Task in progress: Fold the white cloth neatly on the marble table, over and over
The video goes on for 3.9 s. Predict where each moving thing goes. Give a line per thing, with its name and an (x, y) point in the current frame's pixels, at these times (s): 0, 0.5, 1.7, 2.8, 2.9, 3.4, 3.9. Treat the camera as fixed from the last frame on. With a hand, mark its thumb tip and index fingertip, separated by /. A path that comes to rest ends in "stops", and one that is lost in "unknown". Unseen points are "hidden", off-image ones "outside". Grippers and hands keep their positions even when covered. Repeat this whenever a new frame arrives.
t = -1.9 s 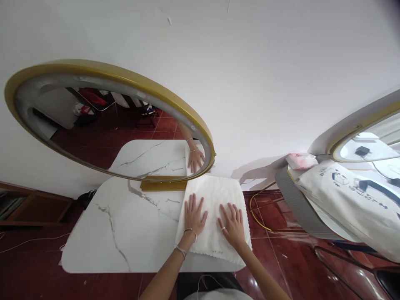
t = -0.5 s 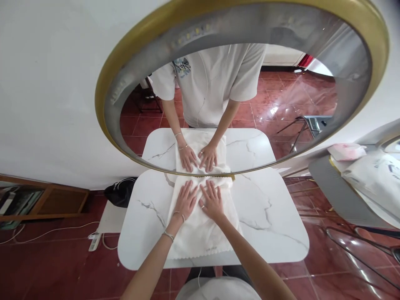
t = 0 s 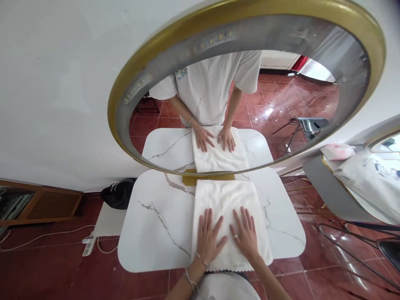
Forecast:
white cloth: (229, 221) (194, 221) (186, 224) (156, 241) (159, 242) (163, 213) (160, 215)
left hand: (225, 238)/(222, 218) (191, 240)/(189, 223) (175, 213)/(173, 201) (150, 246)/(149, 228) (150, 260)/(150, 240) (158, 216)/(158, 201) (155, 214)/(156, 201)
right hand: (231, 223)/(235, 209) (197, 229)/(192, 216) (188, 202)/(190, 189) (162, 234)/(158, 221) (161, 255)/(159, 237) (166, 216)/(165, 201) (165, 213)/(166, 199)

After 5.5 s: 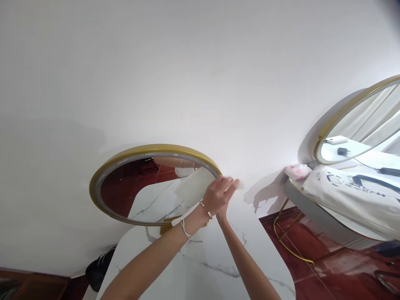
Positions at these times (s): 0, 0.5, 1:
left hand: (231, 189)/(239, 186) (230, 179)/(232, 186) (225, 184)/(226, 180)

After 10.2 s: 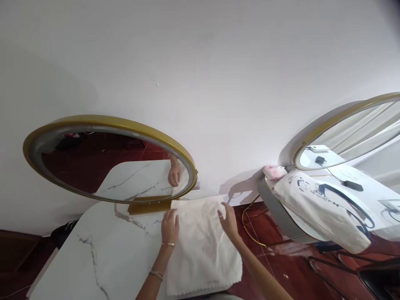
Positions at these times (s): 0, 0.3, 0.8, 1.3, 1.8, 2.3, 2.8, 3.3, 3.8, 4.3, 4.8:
white cloth: (201, 246) (201, 242) (197, 230) (199, 224) (200, 241) (200, 223) (205, 254) (202, 253) (176, 249) (139, 253) (165, 253)
left hand: (177, 212)/(178, 207) (188, 214)/(183, 204) (188, 201)/(183, 196) unknown
right hand: (217, 208)/(219, 203) (203, 223)/(202, 211) (197, 206)/(197, 196) (203, 197)/(203, 188) (211, 239)/(211, 223) (209, 211)/(209, 200) (215, 273)/(215, 250) (209, 244)/(211, 228) (177, 226)/(179, 211) (142, 229)/(143, 214) (173, 258)/(178, 239)

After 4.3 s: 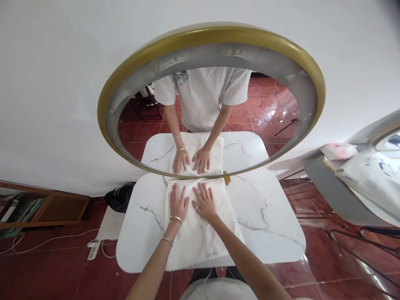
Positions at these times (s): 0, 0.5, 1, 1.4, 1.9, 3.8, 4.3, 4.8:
white cloth: (199, 223) (226, 225) (188, 225) (197, 221) (216, 222) (171, 219) (229, 209) (197, 204)
left hand: (188, 199)/(186, 187) (227, 241)/(224, 222) (189, 237)/(186, 221) (195, 220)/(191, 206) (205, 197)/(202, 185) (160, 226)/(164, 215) (221, 227)/(223, 221) unknown
right hand: (194, 202)/(194, 188) (234, 230)/(240, 215) (194, 232)/(196, 216) (199, 209)/(199, 197) (222, 200)/(227, 188) (165, 239)/(160, 225) unknown

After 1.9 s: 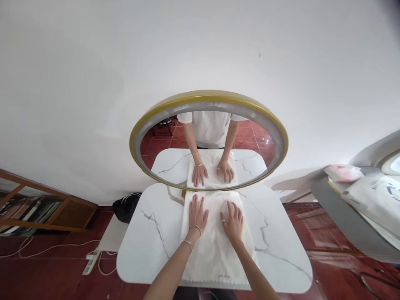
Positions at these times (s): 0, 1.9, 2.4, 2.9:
white cloth: (216, 236) (172, 228) (230, 225) (199, 218)
left hand: (206, 209)/(203, 197) (161, 235)/(166, 224) (221, 244)/(223, 237) unknown
right hand: (222, 213)/(228, 202) (165, 248)/(162, 232) unknown

